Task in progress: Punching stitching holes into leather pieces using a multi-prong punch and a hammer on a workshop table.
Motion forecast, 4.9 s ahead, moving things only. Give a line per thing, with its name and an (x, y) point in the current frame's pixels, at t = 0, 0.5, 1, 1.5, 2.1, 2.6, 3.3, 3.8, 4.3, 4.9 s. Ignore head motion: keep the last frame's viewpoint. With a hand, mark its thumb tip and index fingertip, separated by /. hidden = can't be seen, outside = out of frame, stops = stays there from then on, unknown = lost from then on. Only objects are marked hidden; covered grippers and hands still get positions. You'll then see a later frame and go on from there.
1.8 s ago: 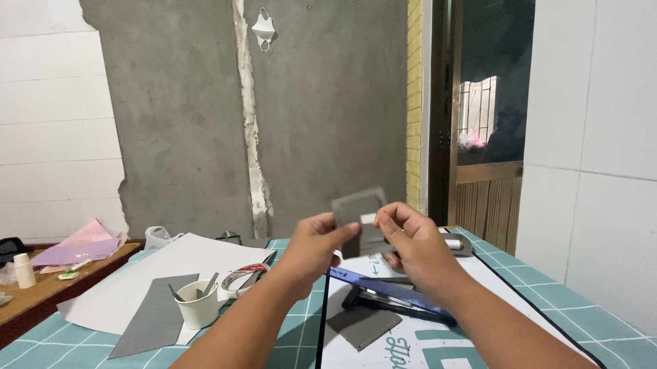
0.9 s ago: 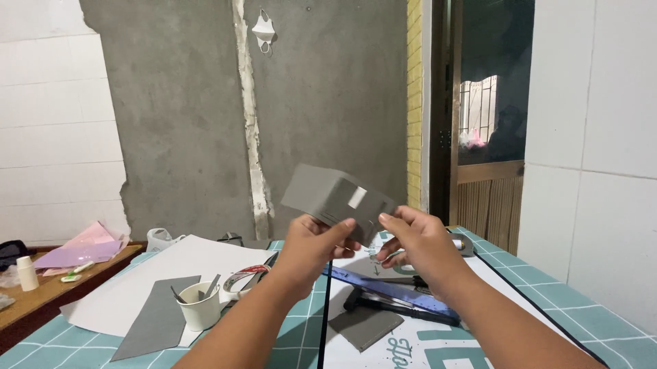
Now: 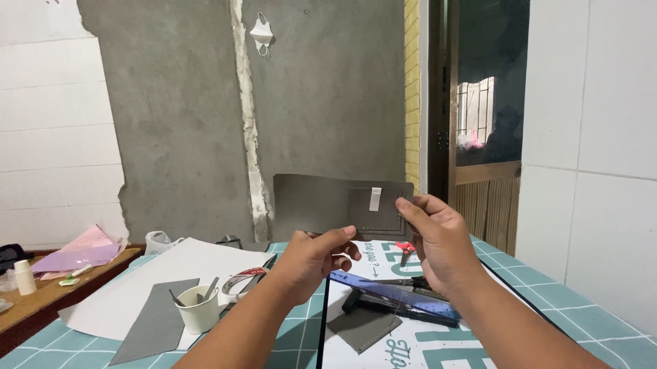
grey leather wallet panel with stitched pocket: (343, 206) (345, 208) (346, 209) (345, 206) (348, 211) (339, 213) (334, 211) (335, 210) (329, 193) (348, 192)
left hand: (352, 231)/(357, 227) (352, 229)/(365, 243) (359, 234)/(369, 246) (351, 224)/(361, 240) (362, 232)/(380, 248) (356, 233)/(359, 246) (351, 230)/(363, 244) (350, 238)/(364, 247) (343, 220)/(344, 221) (352, 219)/(352, 229)
right hand: (392, 196)/(392, 204) (405, 203)/(405, 200) (406, 201)/(404, 199) (406, 205)/(410, 200) (412, 199)/(411, 197) (396, 207)/(394, 200) (391, 211)/(391, 202) (392, 210)/(394, 199) (388, 215)/(378, 216) (384, 220)/(382, 225)

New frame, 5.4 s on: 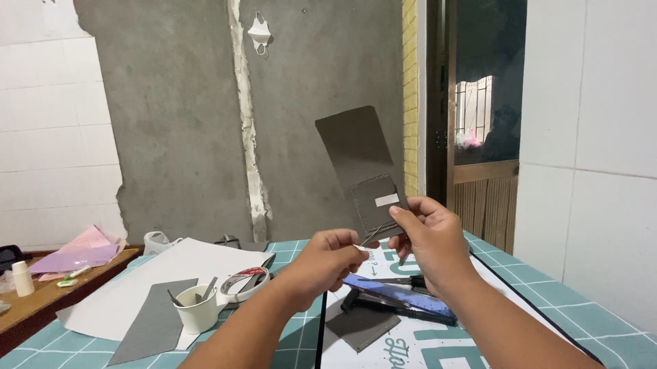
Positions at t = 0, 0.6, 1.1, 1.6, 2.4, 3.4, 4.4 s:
grey leather wallet panel with stitched pocket: (362, 172) (363, 210) (343, 290) (356, 312) (352, 298) (355, 295) (354, 287)
metal multi-prong punch: hidden hidden hidden hidden hidden (401, 260) (369, 280)
small black hammer: (393, 310) (393, 310) (402, 309) (412, 309) (418, 295) (441, 295) (441, 295)
left hand: (367, 255)/(357, 258) (336, 240)/(330, 253) (311, 298)/(297, 293) (349, 319)/(353, 305) (351, 324)/(358, 313) (351, 318)/(354, 313) (354, 310)/(361, 306)
right hand: (392, 210)/(390, 208) (380, 230)/(377, 229) (363, 298)/(368, 291) (380, 304)/(385, 294) (416, 299)/(442, 295) (417, 259)/(428, 265) (363, 297)/(363, 310)

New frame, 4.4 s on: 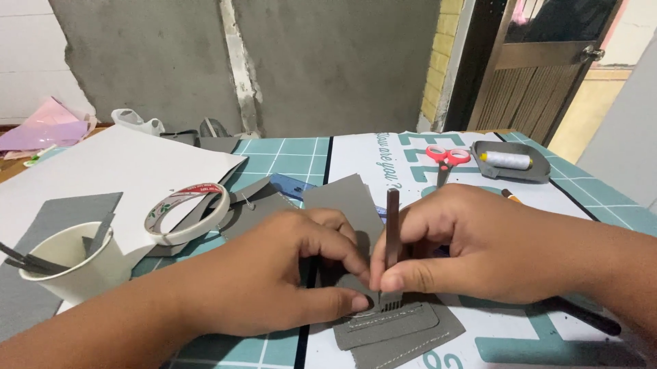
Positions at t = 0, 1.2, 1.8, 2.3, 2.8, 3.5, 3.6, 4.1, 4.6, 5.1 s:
grey leather wallet panel with stitched pocket: (364, 261) (358, 277) (357, 278) (357, 278) (355, 277) (352, 321) stops
metal multi-prong punch: (391, 251) (384, 268) (384, 270) (385, 270) (375, 270) (377, 278) (375, 275) (364, 294) (363, 300) (368, 294)
small black hammer: (570, 309) (570, 309) (570, 309) (570, 309) (570, 309) (570, 309) (570, 309) (570, 309) (468, 323) (508, 288)
left hand: (366, 306)/(375, 293) (356, 327)/(374, 309) (356, 327)/(371, 308) (356, 330)/(370, 309) (354, 326)/(370, 312) (358, 282)/(369, 262) (379, 286)/(372, 261) (378, 282)/(348, 297) (377, 289)/(352, 307) (381, 289)/(356, 308)
right hand: (381, 282)/(377, 296) (373, 300)/(371, 313) (373, 301)/(369, 313) (376, 305)/(371, 314) (371, 306)/(372, 315) (368, 319)/(362, 328) (362, 321)/(396, 335) (440, 270)/(456, 279) (476, 320)/(481, 320) (510, 279)/(542, 325)

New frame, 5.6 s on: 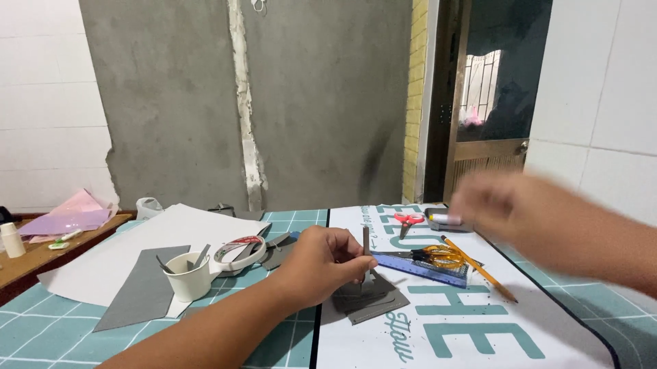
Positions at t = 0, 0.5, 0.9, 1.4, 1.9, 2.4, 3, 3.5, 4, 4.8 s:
small black hammer: (431, 174) (506, 77) (433, 191) (423, 211) (419, 218) (419, 209) (438, 129) (450, 119) (425, 190) (429, 155)
right hand: (460, 211)/(454, 228) (500, 126)/(494, 143) (474, 200)/(459, 225) (464, 213)/(451, 249) (433, 232)/(482, 267) (451, 226)/(457, 249) (483, 147)/(481, 176) (509, 146)/(488, 181) (472, 198)/(471, 219) (482, 168)/(470, 203)

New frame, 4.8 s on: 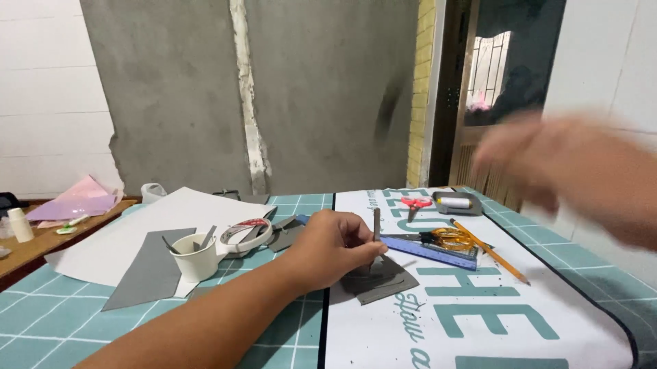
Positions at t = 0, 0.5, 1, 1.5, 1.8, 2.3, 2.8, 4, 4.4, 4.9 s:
small black hammer: (447, 135) (448, 135) (447, 154) (441, 174) (474, 71) (453, 110) (434, 169) (435, 187) (456, 152) (437, 169)
right hand: (498, 151)/(485, 188) (503, 148)/(494, 186) (509, 155)/(498, 187) (520, 180)/(488, 200) (533, 115)/(501, 148) (518, 119)/(493, 162) (498, 179)/(493, 204) (518, 173)/(485, 189) (486, 163)/(492, 210) (485, 173)/(483, 193)

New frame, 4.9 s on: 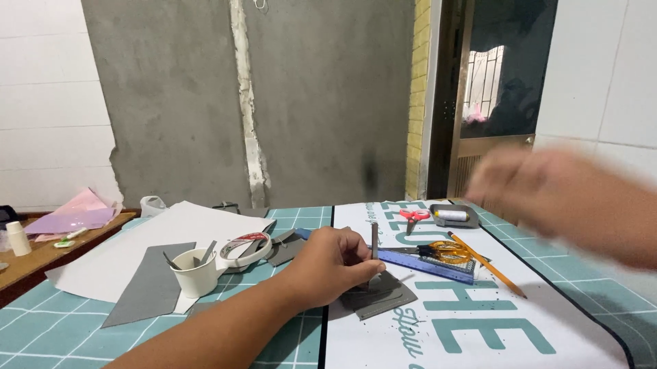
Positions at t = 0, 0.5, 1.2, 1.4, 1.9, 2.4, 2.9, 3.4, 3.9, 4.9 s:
small black hammer: (431, 182) (436, 188) (428, 214) (499, 101) (522, 93) (570, 60) (627, 27) (620, 37) (591, 28) (474, 97)
right hand: (477, 187)/(476, 205) (497, 199)/(492, 220) (488, 183)/(473, 203) (531, 150)/(524, 168) (517, 146)/(517, 175) (510, 140)/(508, 162) (548, 117)/(520, 139) (531, 136)/(511, 140) (541, 130)/(527, 137) (529, 139)/(501, 166)

